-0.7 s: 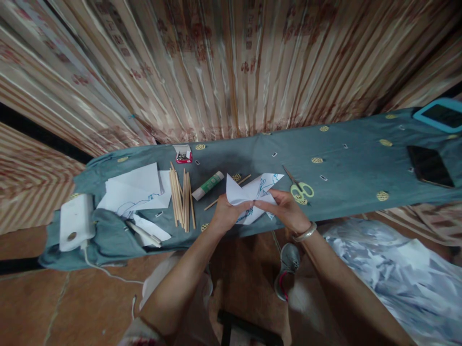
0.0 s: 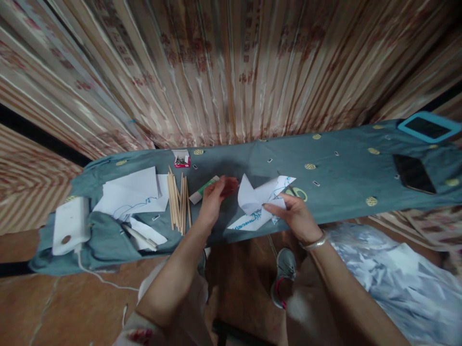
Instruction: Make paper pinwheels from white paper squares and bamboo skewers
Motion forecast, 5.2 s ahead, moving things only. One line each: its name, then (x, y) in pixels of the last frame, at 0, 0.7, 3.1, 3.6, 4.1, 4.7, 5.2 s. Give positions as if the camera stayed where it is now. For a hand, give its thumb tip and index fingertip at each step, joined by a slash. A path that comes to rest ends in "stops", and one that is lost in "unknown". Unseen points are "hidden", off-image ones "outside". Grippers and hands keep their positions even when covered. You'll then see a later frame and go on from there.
white paper pinwheel with blue print: (261, 203) (257, 222) (270, 223) (270, 224) (264, 218) (262, 212) (252, 216)
bamboo skewer: (233, 197) (243, 195) hidden (266, 216) (251, 234) (231, 258) (230, 263)
left hand: (228, 179)/(236, 183) (249, 190)/(252, 191) unknown
right hand: (263, 207)/(264, 208) (266, 223)/(262, 222) (280, 220)/(270, 209) (280, 223)/(270, 210) (278, 213)/(275, 213) (264, 211)/(265, 212) (252, 219)/(254, 217)

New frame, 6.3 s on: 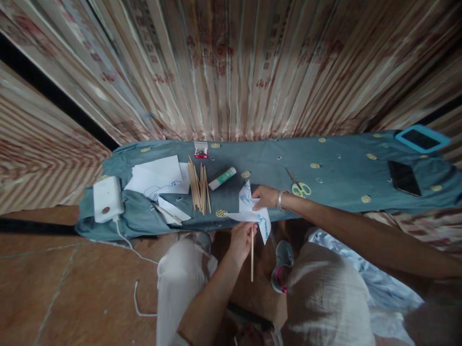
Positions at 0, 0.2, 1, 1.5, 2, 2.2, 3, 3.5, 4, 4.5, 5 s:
white paper pinwheel with blue print: (252, 210) (252, 210) (252, 208) (251, 208) (251, 208) (251, 207) (251, 210) (250, 209) (262, 205) (269, 193) (269, 166)
bamboo skewer: (253, 246) (252, 246) (252, 243) (245, 240) (247, 240) (249, 238) (250, 243) (248, 243) (253, 239) (257, 229) (257, 199)
left hand: (259, 220)/(253, 222) (259, 220)/(254, 222) (257, 222)/(255, 223) (254, 220)/(252, 222) (254, 221)/(253, 222) (255, 220)/(254, 224) (256, 219)/(254, 224) (254, 221)/(252, 225) (265, 219)/(261, 221) (265, 211)/(262, 208) (264, 181)/(260, 180)
right hand: (254, 211)/(257, 209) (254, 210)/(256, 209) (254, 210)/(257, 208) (255, 209)/(256, 208) (255, 209)/(256, 208) (255, 209)/(257, 209) (254, 211)/(255, 209) (252, 211)/(257, 209) (265, 208)/(267, 204) (289, 168)/(283, 180) (301, 169)/(292, 173)

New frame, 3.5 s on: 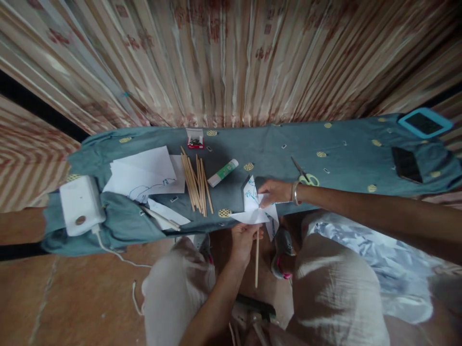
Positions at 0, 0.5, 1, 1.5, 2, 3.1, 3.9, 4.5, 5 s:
white paper pinwheel with blue print: (256, 208) (272, 205) (283, 193) (283, 160) (263, 149) (265, 145) (281, 152) (273, 149) (272, 146)
bamboo skewer: (258, 247) (264, 244) (270, 234) (270, 200) (262, 185) (264, 181) (272, 186) (271, 184) (269, 182)
left hand: (264, 223)/(260, 226) (277, 221)/(271, 223) (278, 213)/(273, 209) (279, 178)/(271, 176) (269, 166)/(263, 166) (270, 173)/(263, 172) (279, 179)/(272, 177) (277, 177)/(269, 175) (278, 175)/(269, 174)
right hand: (259, 210)/(263, 208) (277, 208)/(278, 203) (311, 163)/(298, 175) (320, 163)/(305, 166) (270, 187)/(265, 190) (292, 168)/(284, 173) (299, 164)/(293, 166) (293, 169)/(287, 178) (265, 201)/(270, 206)

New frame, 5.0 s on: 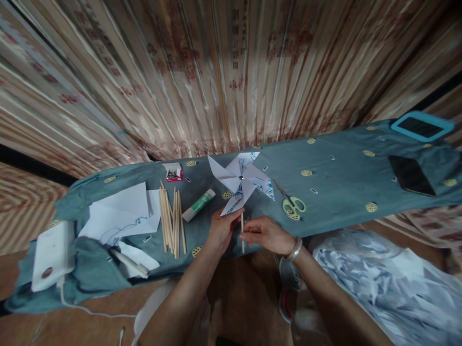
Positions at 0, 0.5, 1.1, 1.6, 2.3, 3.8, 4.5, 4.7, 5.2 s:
white paper pinwheel with blue print: (241, 178) (245, 171) (256, 178) (251, 175) (253, 176) (252, 176) (253, 176) (250, 174) (254, 177)
left hand: (247, 210)/(243, 206) (248, 211)/(244, 207) (252, 219)/(249, 214) stops
right hand: (236, 240)/(246, 244) (269, 210)/(265, 219) (286, 186)/(282, 192) (274, 194)/(272, 200) (275, 190)/(267, 197) (273, 196)/(273, 200) (250, 209)/(252, 217) (253, 208)/(256, 221) (292, 187)/(292, 187)

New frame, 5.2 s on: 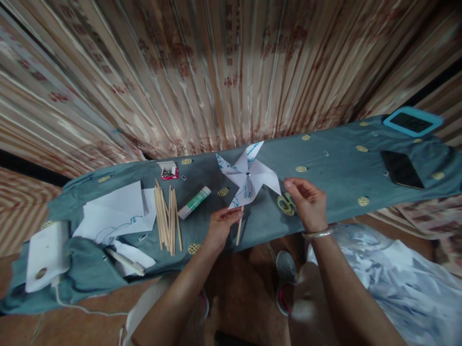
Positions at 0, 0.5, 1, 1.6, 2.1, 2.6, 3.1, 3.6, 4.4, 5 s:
white paper pinwheel with blue print: (248, 174) (247, 172) (241, 171) (242, 171) (240, 173) (242, 175) (234, 172) (233, 170) (242, 175) (238, 174)
bamboo skewer: (242, 210) (241, 208) (239, 207) (239, 209) (236, 211) (236, 213) (231, 208) (231, 207) (236, 210) (235, 213)
left hand: (246, 213)/(242, 209) (244, 211)/(241, 207) (242, 209)/(239, 206) (242, 210)/(240, 206) (239, 211)/(237, 207) (239, 214)/(237, 210) (234, 211)/(232, 208) (234, 209)/(231, 206) (240, 214)/(237, 211) (239, 213)/(236, 208)
right hand: (285, 183)/(285, 183) (272, 188)/(274, 191) (254, 197)/(258, 203) (243, 204)/(245, 210) (285, 180)/(284, 185) (271, 181)/(272, 181) (260, 188)/(263, 191) (251, 197)/(254, 200) (258, 188)/(257, 193) (244, 195)/(245, 198)

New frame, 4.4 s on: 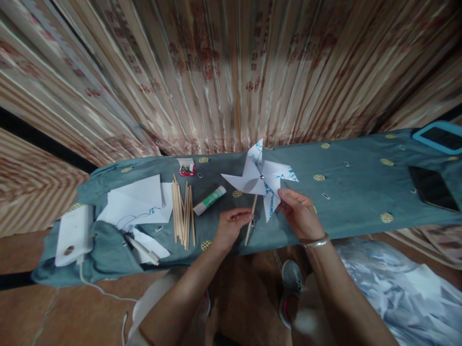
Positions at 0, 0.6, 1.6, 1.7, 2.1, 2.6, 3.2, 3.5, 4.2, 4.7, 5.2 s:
white paper pinwheel with blue print: (261, 177) (258, 175) (265, 183) (267, 185) (262, 182) (260, 179) (257, 179) (255, 177) (242, 169) (245, 166) (265, 178)
bamboo skewer: (253, 211) (252, 213) (253, 220) (253, 221) (252, 217) (251, 215) (250, 215) (248, 214) (241, 207) (242, 205) (253, 215)
left hand: (257, 215)/(253, 212) (257, 214)/(253, 209) (258, 222)/(254, 218) (258, 223)/(254, 219) (257, 221)/(253, 217) (255, 219)/(252, 215) (255, 217)/(252, 213) (252, 217)/(249, 213) (243, 209)/(241, 206) (245, 212)/(242, 209) (256, 223)/(252, 220)
right hand: (278, 191)/(276, 196) (264, 196)/(263, 200) (294, 181)/(284, 188) (290, 184)/(284, 191) (280, 189)/(278, 192) (274, 191)/(274, 194) (262, 196)/(262, 201) (282, 190)/(280, 199) (234, 228)/(239, 234) (236, 224)/(240, 230) (305, 178)/(294, 182)

